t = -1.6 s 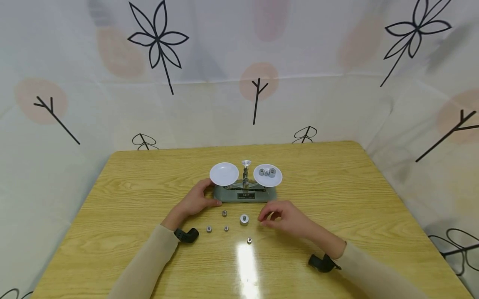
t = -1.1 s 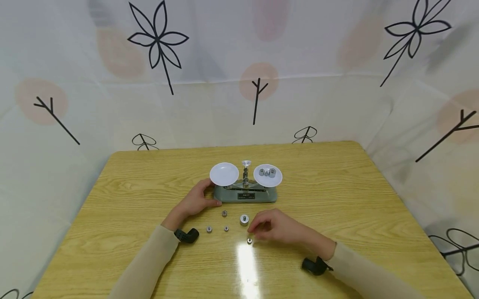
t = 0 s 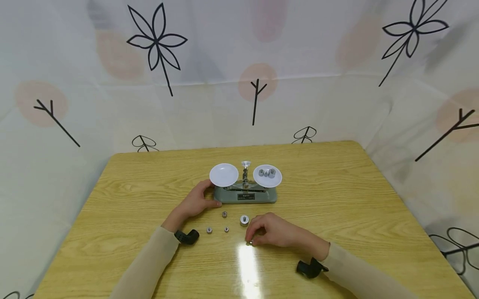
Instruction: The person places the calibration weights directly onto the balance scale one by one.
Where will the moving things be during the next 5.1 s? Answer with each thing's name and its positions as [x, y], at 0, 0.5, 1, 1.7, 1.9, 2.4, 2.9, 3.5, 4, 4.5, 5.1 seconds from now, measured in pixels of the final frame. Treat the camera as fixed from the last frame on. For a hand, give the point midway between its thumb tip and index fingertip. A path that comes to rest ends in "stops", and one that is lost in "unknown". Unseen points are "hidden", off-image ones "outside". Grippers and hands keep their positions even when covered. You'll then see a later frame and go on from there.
small silver calibration weight: [249, 243] [249, 242] [249, 241] [255, 226] [256, 222] [262, 212] [267, 201] [272, 189] [274, 180] [271, 178] [267, 179]
right hand: [256, 244] [255, 244] [256, 241] [263, 228] [264, 224] [270, 215] [275, 204] [280, 191] [281, 182] [278, 179] [274, 180]

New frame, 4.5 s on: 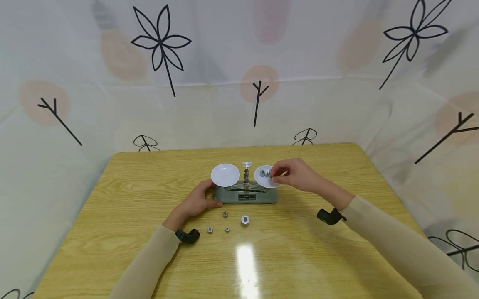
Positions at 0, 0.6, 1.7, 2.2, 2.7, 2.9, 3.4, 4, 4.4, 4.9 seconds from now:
right hand: [279, 180] [275, 180] [284, 174] [296, 173] [296, 180] [294, 182] [286, 188] [278, 193] stops

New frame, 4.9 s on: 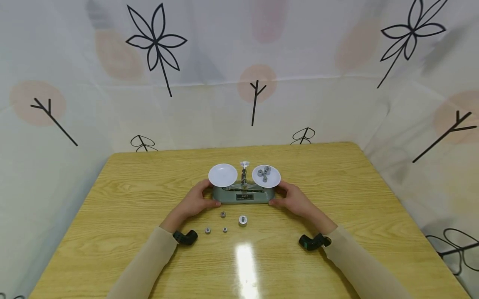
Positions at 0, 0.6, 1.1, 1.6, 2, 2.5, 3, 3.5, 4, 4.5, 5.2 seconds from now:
left hand: [227, 194] [224, 193] [219, 196] [217, 205] [219, 217] [217, 227] [216, 233] [217, 234] [216, 233] [215, 229] [214, 224]

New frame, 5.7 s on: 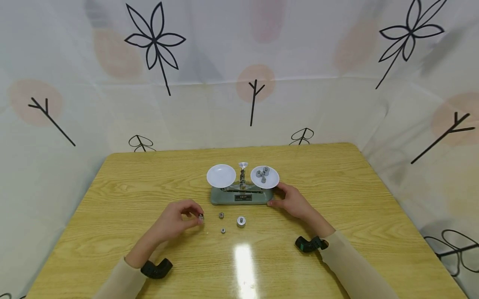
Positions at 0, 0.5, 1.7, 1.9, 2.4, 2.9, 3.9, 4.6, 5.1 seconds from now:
medium silver calibration weight: [201, 218] [200, 211] [205, 193] [206, 189] [209, 181] [214, 172] [222, 168] stops
left hand: [209, 219] [208, 213] [213, 195] [214, 191] [216, 184] [221, 175] [230, 171] stops

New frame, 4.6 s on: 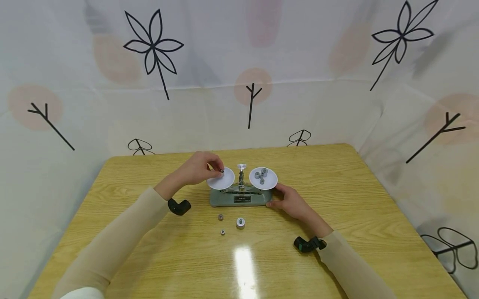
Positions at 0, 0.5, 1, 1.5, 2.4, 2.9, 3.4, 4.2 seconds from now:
left hand: [229, 174] [226, 172] [217, 173] [204, 180] [211, 202] [221, 211] [228, 218] [229, 221]

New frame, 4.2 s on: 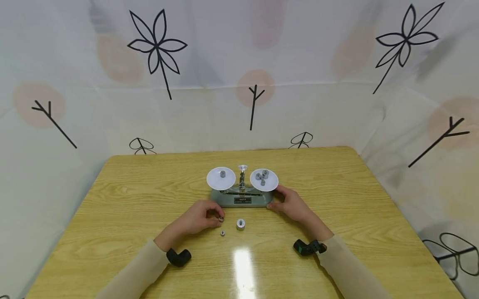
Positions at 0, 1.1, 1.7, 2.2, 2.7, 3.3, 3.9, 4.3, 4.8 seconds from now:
medium silver calibration weight: [221, 219] [218, 219] [213, 212] [205, 204] [200, 191] [202, 180] [214, 176] [219, 178] [219, 179]
left hand: [229, 222] [227, 221] [221, 215] [214, 204] [207, 191] [210, 182] [221, 178] [226, 180] [227, 180]

